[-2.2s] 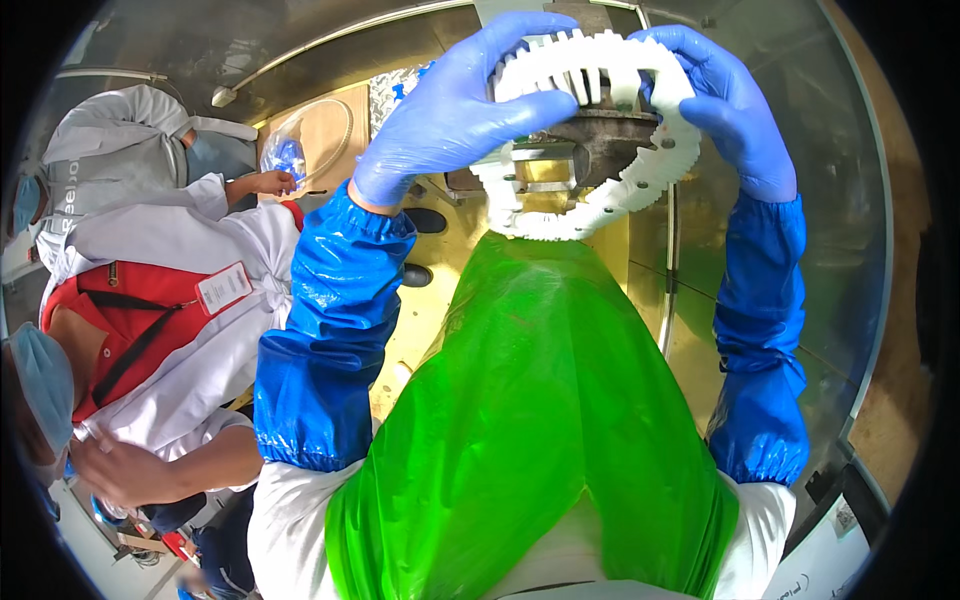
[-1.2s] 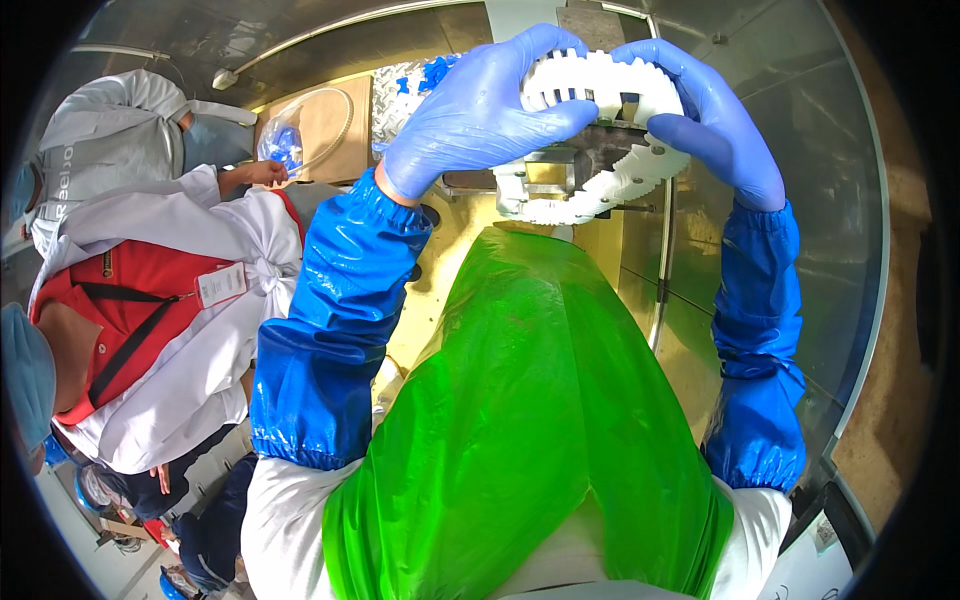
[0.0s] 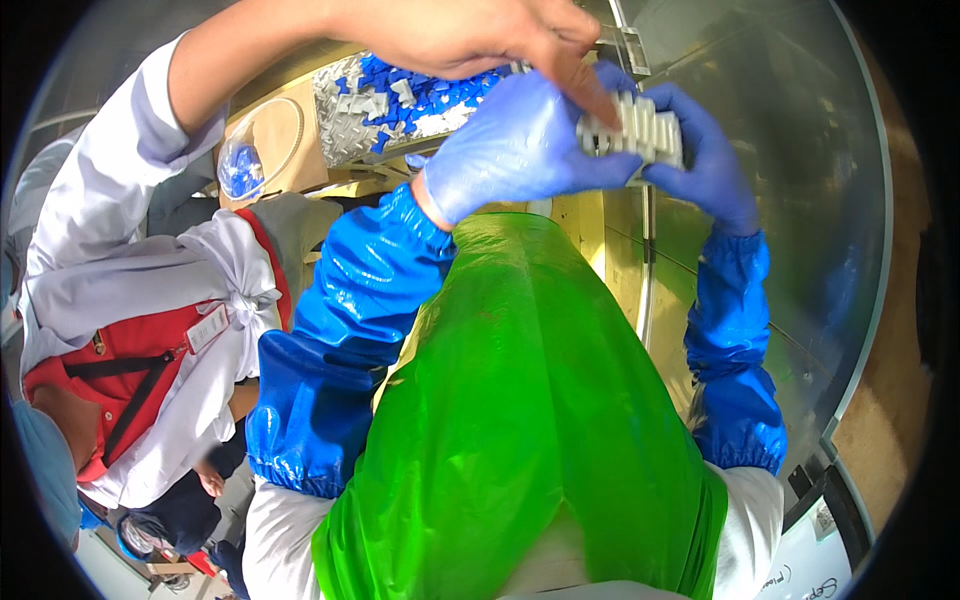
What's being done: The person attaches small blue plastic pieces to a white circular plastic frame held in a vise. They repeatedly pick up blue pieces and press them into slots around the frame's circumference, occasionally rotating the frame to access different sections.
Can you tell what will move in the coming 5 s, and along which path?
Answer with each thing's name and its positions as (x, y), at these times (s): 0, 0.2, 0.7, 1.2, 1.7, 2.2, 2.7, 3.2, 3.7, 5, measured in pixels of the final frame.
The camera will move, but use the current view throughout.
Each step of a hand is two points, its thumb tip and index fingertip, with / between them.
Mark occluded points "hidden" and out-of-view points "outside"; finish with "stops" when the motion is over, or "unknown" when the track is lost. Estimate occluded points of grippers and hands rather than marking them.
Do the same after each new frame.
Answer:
white plastic segmented chain loop: (630, 129) (643, 85) (639, 45) (626, 45) (628, 52) (619, 48) (618, 44) (620, 37) (614, 30) (622, 43)
left hand: (618, 170)/(622, 108) (645, 122)/(627, 75) (632, 59)/(602, 33) (608, 59)/(580, 36) (616, 73)/(590, 40) (606, 75)/(586, 50) (612, 62)/(584, 38) (612, 59)/(594, 32) (610, 38)/(604, 17) (592, 50)/(590, 31)
right hand: (647, 171)/(636, 103) (669, 116)/(653, 71) (644, 64)/(643, 36) (624, 67)/(622, 39) (624, 68)/(627, 31) (619, 62)/(622, 35) (619, 58)/(622, 21) (631, 48)/(622, 26) (621, 45)/(617, 23) (628, 61)/(621, 28)

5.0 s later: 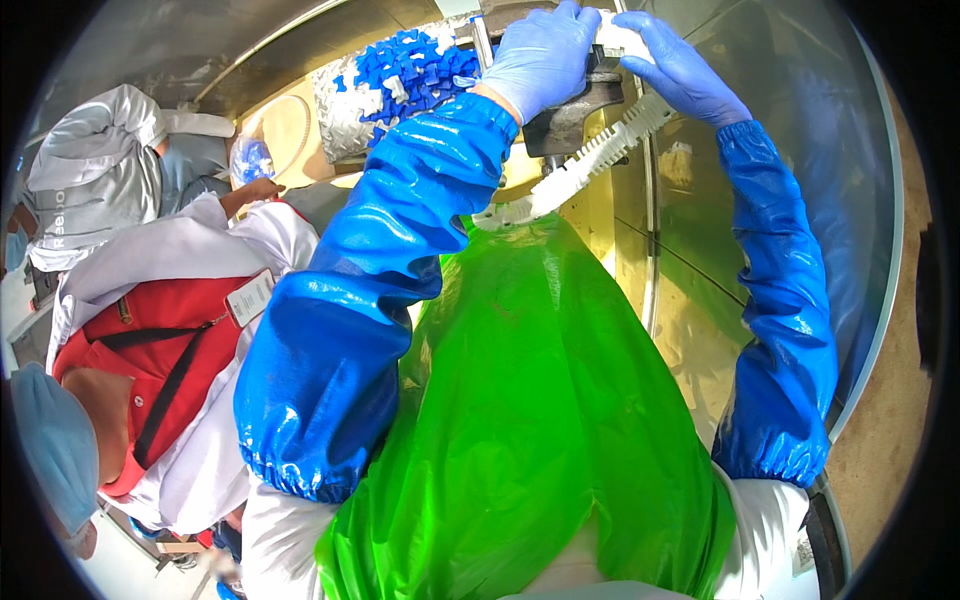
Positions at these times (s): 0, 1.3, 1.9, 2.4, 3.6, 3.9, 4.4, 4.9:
white plastic segmented chain loop: (618, 37) (604, 8) (595, 6) (591, 5) (597, 9) (604, 17) (612, 26) (614, 27)
left hand: (584, 48)/(582, 27) (574, 17)/(563, 3) (577, 17)/(558, 3) (575, 15)/(559, 1) (583, 26)/(563, 8) (590, 35)/(565, 17) (608, 48)/(574, 22) (607, 46)/(580, 24)
right hand: (625, 57)/(619, 20) (614, 19)/outside (606, 21)/outside (606, 18)/outside (606, 24)/(591, 1) (605, 25)/(600, 3) (609, 42)/(608, 8) (611, 43)/(612, 7)

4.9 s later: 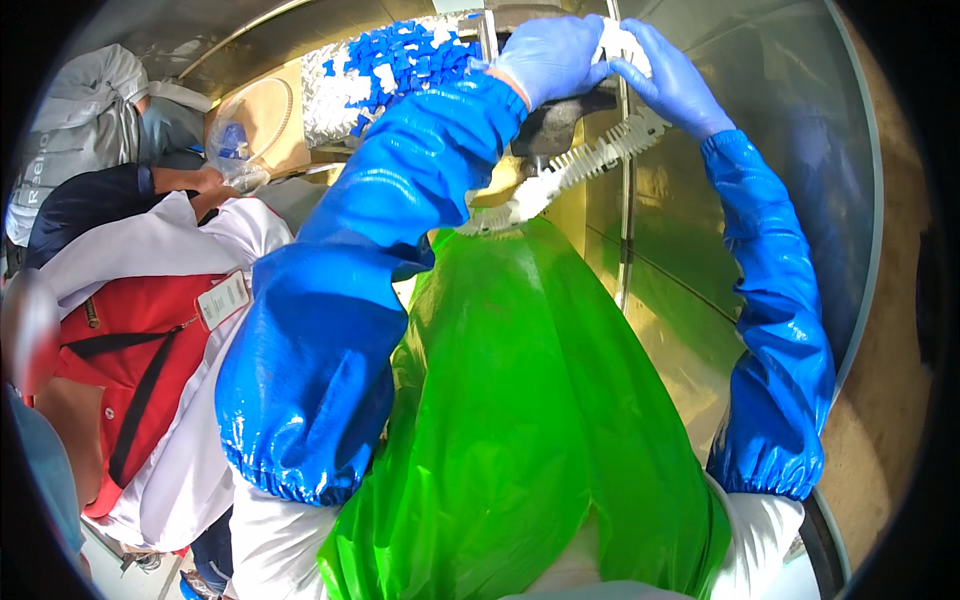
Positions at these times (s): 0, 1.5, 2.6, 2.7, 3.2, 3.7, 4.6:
white plastic segmented chain loop: (621, 45) (617, 46) (501, 5) (505, 6) (525, 6) (531, 22) (516, 29)
left hand: (611, 64)/(585, 37) (609, 60)/(604, 31) (478, 36)/outside (477, 29)/outside (506, 30)/outside (508, 42)/(508, 2) (523, 51)/(486, 13)
right hand: (615, 62)/(623, 24) (626, 63)/(613, 37) (521, 20)/outside (524, 18)/outside (544, 18)/outside (546, 33)/outside (528, 49)/(516, 6)

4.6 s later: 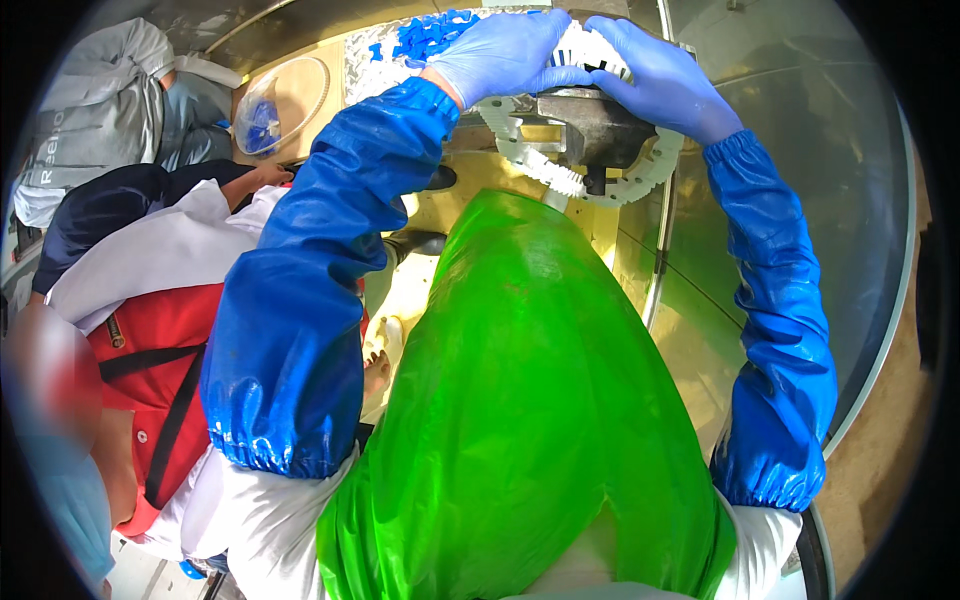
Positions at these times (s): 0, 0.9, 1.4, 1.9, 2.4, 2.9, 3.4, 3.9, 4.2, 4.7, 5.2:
white plastic segmented chain loop: (588, 49) (584, 38) (587, 39) (592, 51) (583, 40) (580, 43) (580, 48) (580, 46) (583, 36) (574, 32) (570, 34)
left hand: (594, 76)/(557, 25) (571, 56)/(550, 27) (577, 66)/(557, 29) (579, 73)/(555, 32) (563, 70)/(557, 33) (569, 65)/(556, 25) (556, 60)/(548, 33) (567, 65)/(554, 35) (569, 50)/(548, 24) (559, 43)/(549, 13) (566, 52)/(548, 15)
right hand: (597, 72)/(589, 23) (579, 59)/(593, 16) (579, 60)/(592, 31) (580, 62)/(597, 27) (580, 63)/(576, 36) (580, 59)/(578, 21) (570, 61)/(575, 22) (580, 63)/(578, 28) (586, 51)/(582, 19) (591, 47)/(586, 6) (582, 56)/(580, 10)

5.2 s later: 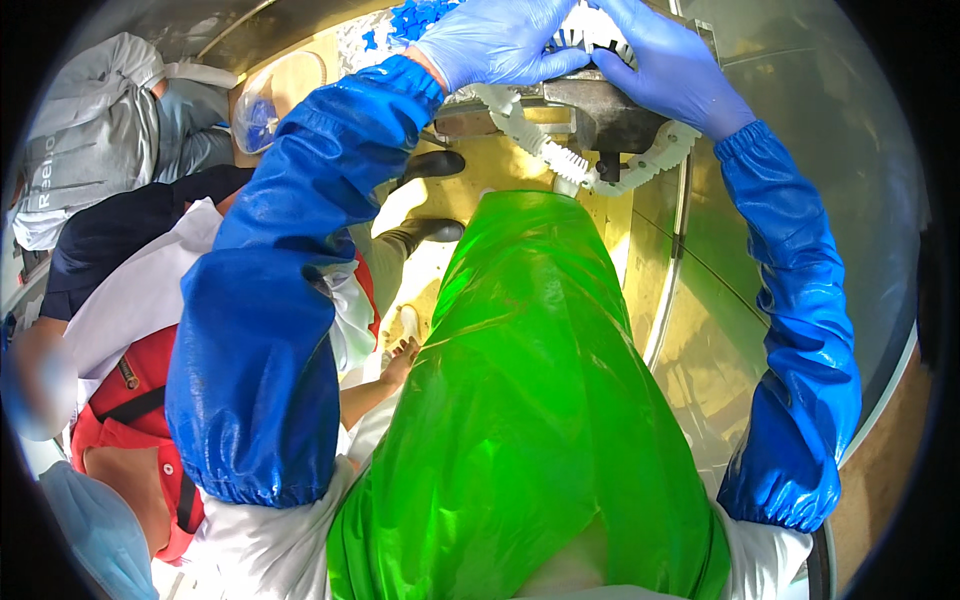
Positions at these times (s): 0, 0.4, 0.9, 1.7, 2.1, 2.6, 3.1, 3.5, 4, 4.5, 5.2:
white plastic segmented chain loop: (590, 27) (592, 31) (596, 33) (581, 38) (586, 37) (612, 67) (611, 53) (618, 59) (620, 63) (614, 52) (609, 52)
left hand: (586, 47)/(564, 5) (590, 50)/(565, 13) (583, 61)/(558, 18) (575, 61)/(573, 13) (581, 54)/(569, 4) (605, 82)/(586, 45) (609, 76)/(596, 13) (600, 77)/(604, 13) (604, 76)/(588, 36) (606, 73)/(577, 36) (607, 72)/(574, 28)
right hand: (603, 52)/(599, 1) (601, 54)/(608, 3) (593, 60)/(610, 11) (601, 24)/(590, 22) (607, 30)/(604, 20) (635, 50)/(628, 51) (636, 39)/(631, 34) (635, 70)/(621, 46) (622, 87)/(633, 48) (619, 77)/(623, 34) (618, 80)/(623, 23)

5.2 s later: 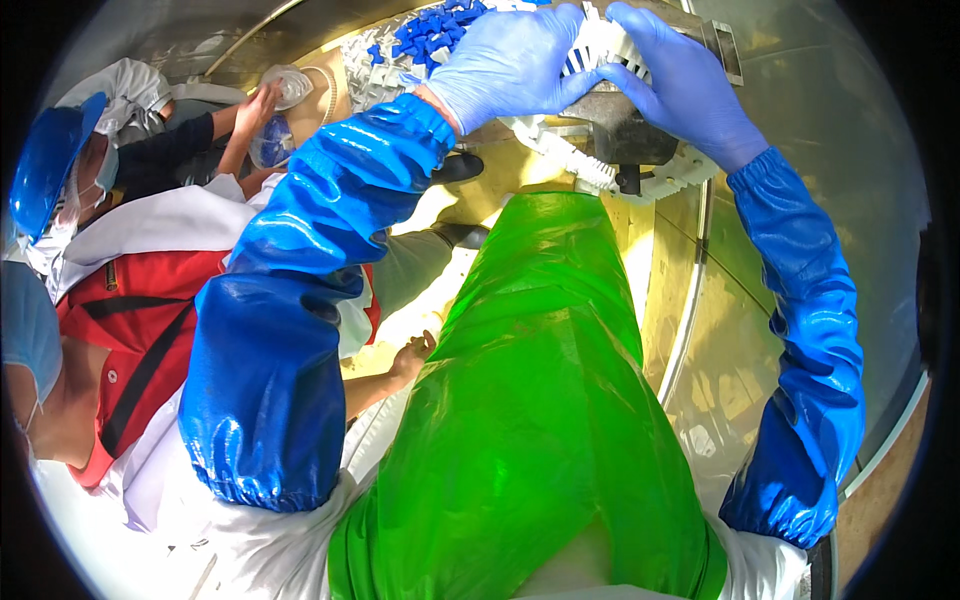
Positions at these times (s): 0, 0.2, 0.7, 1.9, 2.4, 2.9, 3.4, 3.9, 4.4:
white plastic segmented chain loop: (603, 45) (593, 33) (604, 39) (629, 161) (453, 315) (407, 334) (426, 356) (416, 362) (428, 362)
left hand: (603, 68)/(563, 23) (594, 64)/(555, 16) (602, 57)/(581, 2) (624, 218)/(610, 127) (421, 375)/(393, 226) (406, 358)/(402, 314) (363, 338)/(374, 302) (446, 419)/(468, 357) (470, 413)/(448, 367)
right hand: (616, 75)/(615, 12) (609, 65)/(611, 2) (626, 49)/(617, 25) (698, 198)/(635, 104) (500, 344)/(416, 261) (439, 362)/(376, 276) (415, 346)/(389, 344) (422, 328)/(377, 313) (418, 298)/(373, 311)

